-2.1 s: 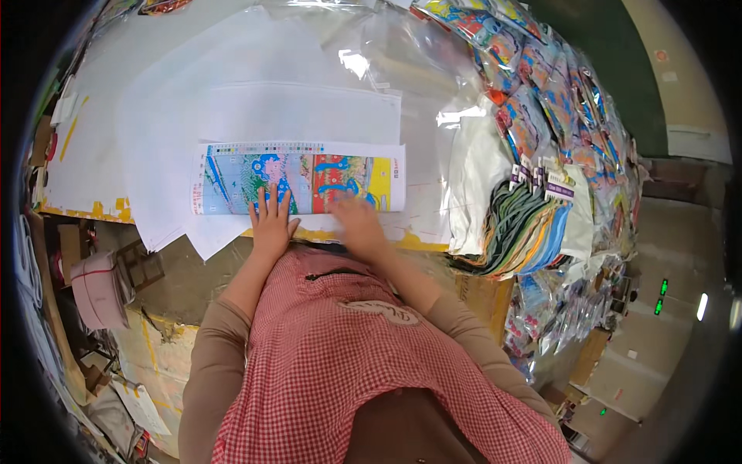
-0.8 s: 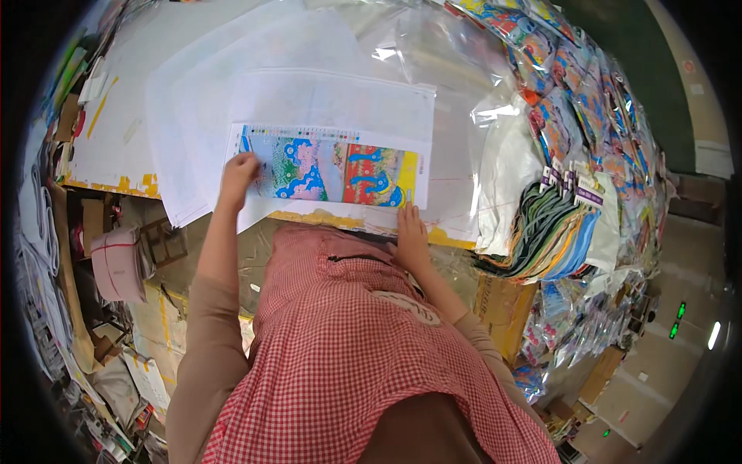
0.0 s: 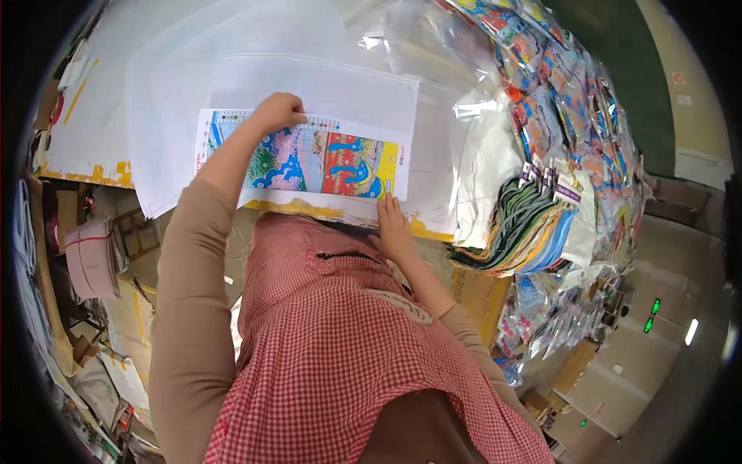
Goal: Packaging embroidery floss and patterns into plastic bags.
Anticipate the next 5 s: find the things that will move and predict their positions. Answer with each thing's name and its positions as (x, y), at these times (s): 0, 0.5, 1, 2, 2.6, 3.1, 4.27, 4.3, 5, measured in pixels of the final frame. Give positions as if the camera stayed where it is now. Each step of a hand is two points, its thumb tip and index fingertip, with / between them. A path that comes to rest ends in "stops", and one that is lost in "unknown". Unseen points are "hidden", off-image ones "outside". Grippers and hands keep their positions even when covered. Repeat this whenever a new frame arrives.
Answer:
embroidery floss bundle on a purple and white card: (533, 223) (533, 223) (533, 223) (533, 223) (533, 223) (533, 223) (533, 223) (533, 223) (557, 243)
left hand: (301, 119)/(296, 111) (248, 86)/(245, 92) (240, 151)/(237, 146) (239, 90)/(247, 93) (203, 81)/(204, 84) (170, 102)/(174, 99) (244, 275)/(242, 266) (253, 268)/(250, 260) (406, 243)/(396, 232)

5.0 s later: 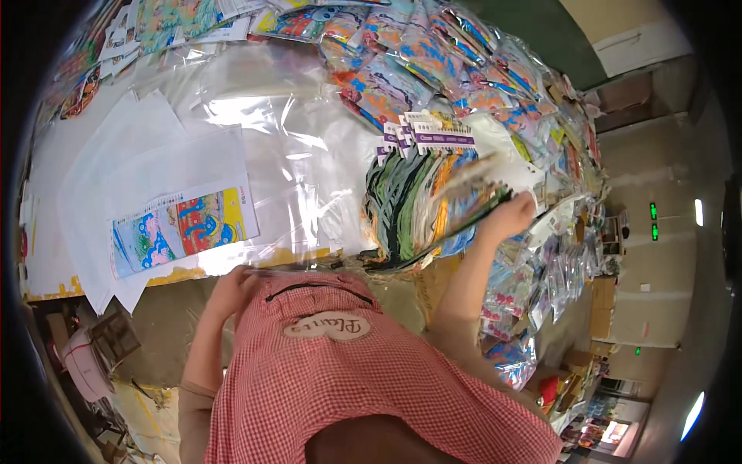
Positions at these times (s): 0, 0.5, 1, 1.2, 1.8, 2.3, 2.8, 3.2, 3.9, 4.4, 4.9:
colorful printed cross-stitch pattern: (180, 205) (180, 205) (180, 205) (180, 205) (180, 205) (183, 219) (218, 198) (224, 194) (291, 222) (312, 249) (262, 247)
embroidery floss bundle on a purple and white card: (470, 203) (307, 267) (185, 279) (267, 152) (176, 191) (194, 218) hidden hidden hidden hidden hidden
clear plastic bag: hidden hidden hidden hidden hidden hidden hidden hidden (230, 145) (254, 161) (247, 172)
left hand: (257, 275)/(253, 269) (305, 253)/(307, 233) (160, 225)/(182, 203) (141, 224)/(182, 220) (101, 228)/(105, 219) (167, 247)/(169, 245) (190, 250)/(199, 224) (187, 193)/(177, 181) (249, 210)/(243, 189) (256, 194)/(256, 188) (252, 175)/(250, 174)
right hand: (519, 190)/(510, 194) (334, 248)/(348, 218) (142, 259)/(125, 250) (227, 69)/(244, 66) (222, 175)/(229, 181) (251, 240)/(258, 224) (249, 220)/(255, 225) (258, 221)/(269, 226) (324, 225)/(330, 221) (339, 266)/(343, 258) (292, 234)/(301, 220)

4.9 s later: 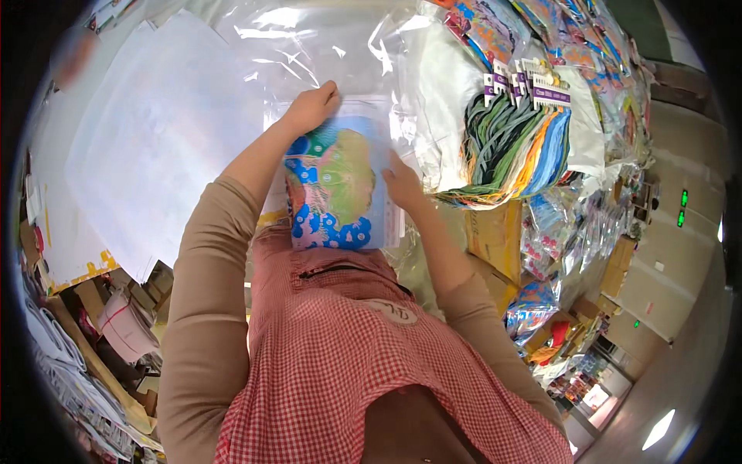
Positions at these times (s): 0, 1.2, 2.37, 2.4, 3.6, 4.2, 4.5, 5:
colorful printed cross-stitch pattern: (342, 180) (295, 133) (275, 90) (275, 90) (275, 90) (292, 149) (292, 106) hidden
clear plastic bag: (336, 99) (292, 103) (275, 115) (274, 115) (285, 113) (294, 147) (294, 100) hidden
left hand: (337, 101)/(332, 98) (254, 222)/(252, 220) (247, 224)/(253, 229) (247, 223)/(253, 229) (245, 214)/(251, 189) (225, 197)/(236, 210) (243, 212)/(245, 216) (239, 192)/(228, 176)
right hand: (384, 169)/(391, 152) (387, 195)/(389, 194) (261, 203)/(262, 194) (261, 215)/(262, 205) (377, 177)/(371, 169) (330, 138)/(343, 123) (331, 87)/(348, 52) unknown

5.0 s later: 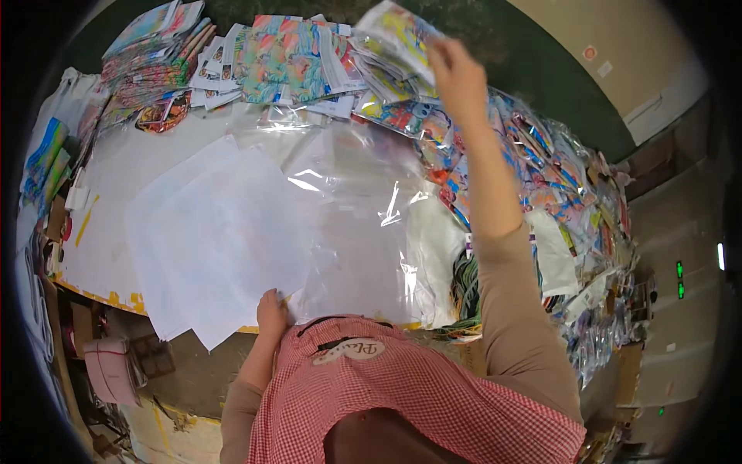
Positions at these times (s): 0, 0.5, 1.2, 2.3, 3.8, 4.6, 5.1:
colorful printed cross-stitch pattern: (400, 37) (393, 72) (393, 72) hidden hidden hidden hidden
clear plastic bag: (400, 39) (394, 73) (394, 73) hidden hidden hidden hidden
colorful printed cross-stitch pattern: (238, 238) (238, 238) (266, 228) (302, 263) stops
left hand: (281, 304)/(274, 290) (268, 290)/(265, 271) (267, 298)/(269, 278) (305, 313)/(301, 289) (308, 251)/(304, 240) (310, 232)/(308, 240) (179, 350)/(168, 345)
right hand: (428, 59)/(432, 44) (364, 308)/(360, 291) (367, 293)/(376, 266) (383, 284)/(387, 284) (496, 247)/(498, 245) (498, 250)/(499, 247) (493, 250)/(510, 239)

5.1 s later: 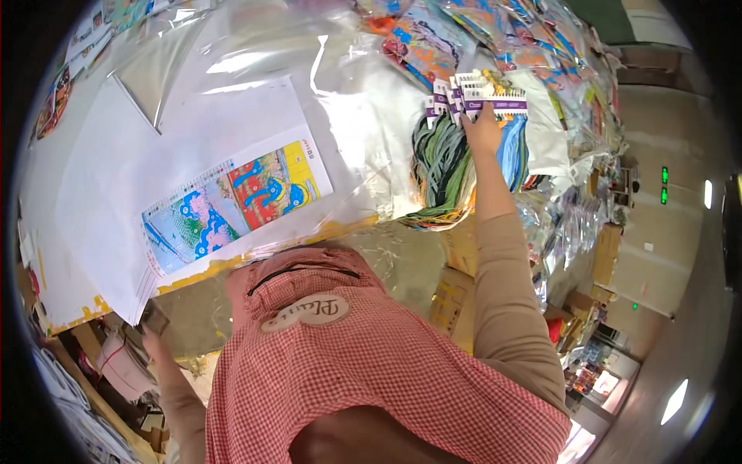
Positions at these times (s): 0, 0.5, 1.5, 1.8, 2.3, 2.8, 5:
colorful printed cross-stitch pattern: (224, 180) (224, 180) (224, 180) (224, 180) (226, 188) (222, 185) (414, 209)
embroidery floss bundle on a purple and white card: (490, 145) (447, 178) (241, 202) (236, 187) (221, 184) (225, 177) hidden
left hand: (154, 323)/(145, 324) (228, 240)/(231, 237) (230, 234)/(255, 220) (166, 290)/(171, 260) (167, 252)/(170, 246) (223, 230)/(219, 224) (247, 170)/(243, 150)
right hand: (464, 113)/(486, 100) (445, 180)/(448, 180) (247, 142)/(252, 123) (350, 52)/(363, 54) (296, 174)/(307, 157) (302, 204)/(310, 184) (444, 217)/(446, 208)

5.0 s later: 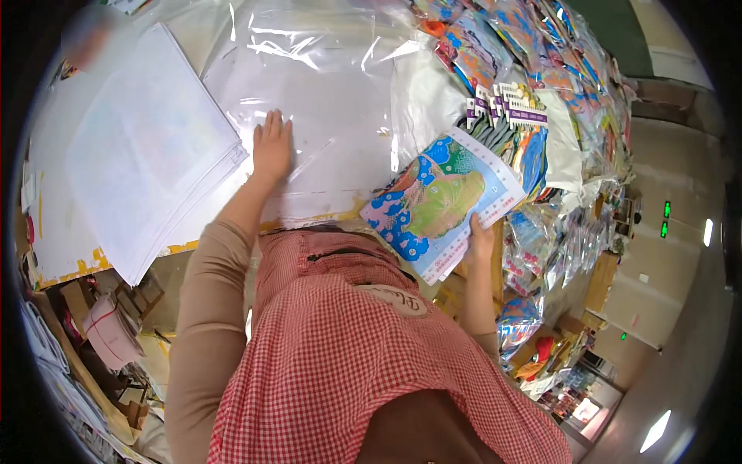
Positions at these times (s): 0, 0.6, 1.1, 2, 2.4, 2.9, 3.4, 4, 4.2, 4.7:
colorful printed cross-stitch pattern: (443, 204) (362, 185) (355, 187) (300, 187) (303, 186) (294, 189) (276, 132) (266, 113) stops
clear plastic bag: (325, 116) (313, 90) (308, 82) (285, 96) (288, 90) (288, 137) (280, 123) (266, 130) (271, 132) (284, 144)
left hand: (289, 138)/(289, 117) (312, 129)/(306, 120) (299, 109)/(295, 104) (307, 156)/(312, 141) (244, 132)/(236, 132) (256, 264)/(255, 262) (239, 214)/(235, 218) (251, 239)/(257, 240) (252, 235)/(260, 237) (250, 243)/(253, 239)
right hand: (473, 214)/(474, 207) (402, 183)/(400, 176) (392, 181)/(391, 175) (332, 106)/(343, 110) (339, 128)/(341, 128) (362, 231)/(371, 231) (365, 172)/(369, 174) (278, 221)/(284, 215) (256, 244)/(259, 237) (512, 255)/(508, 246)

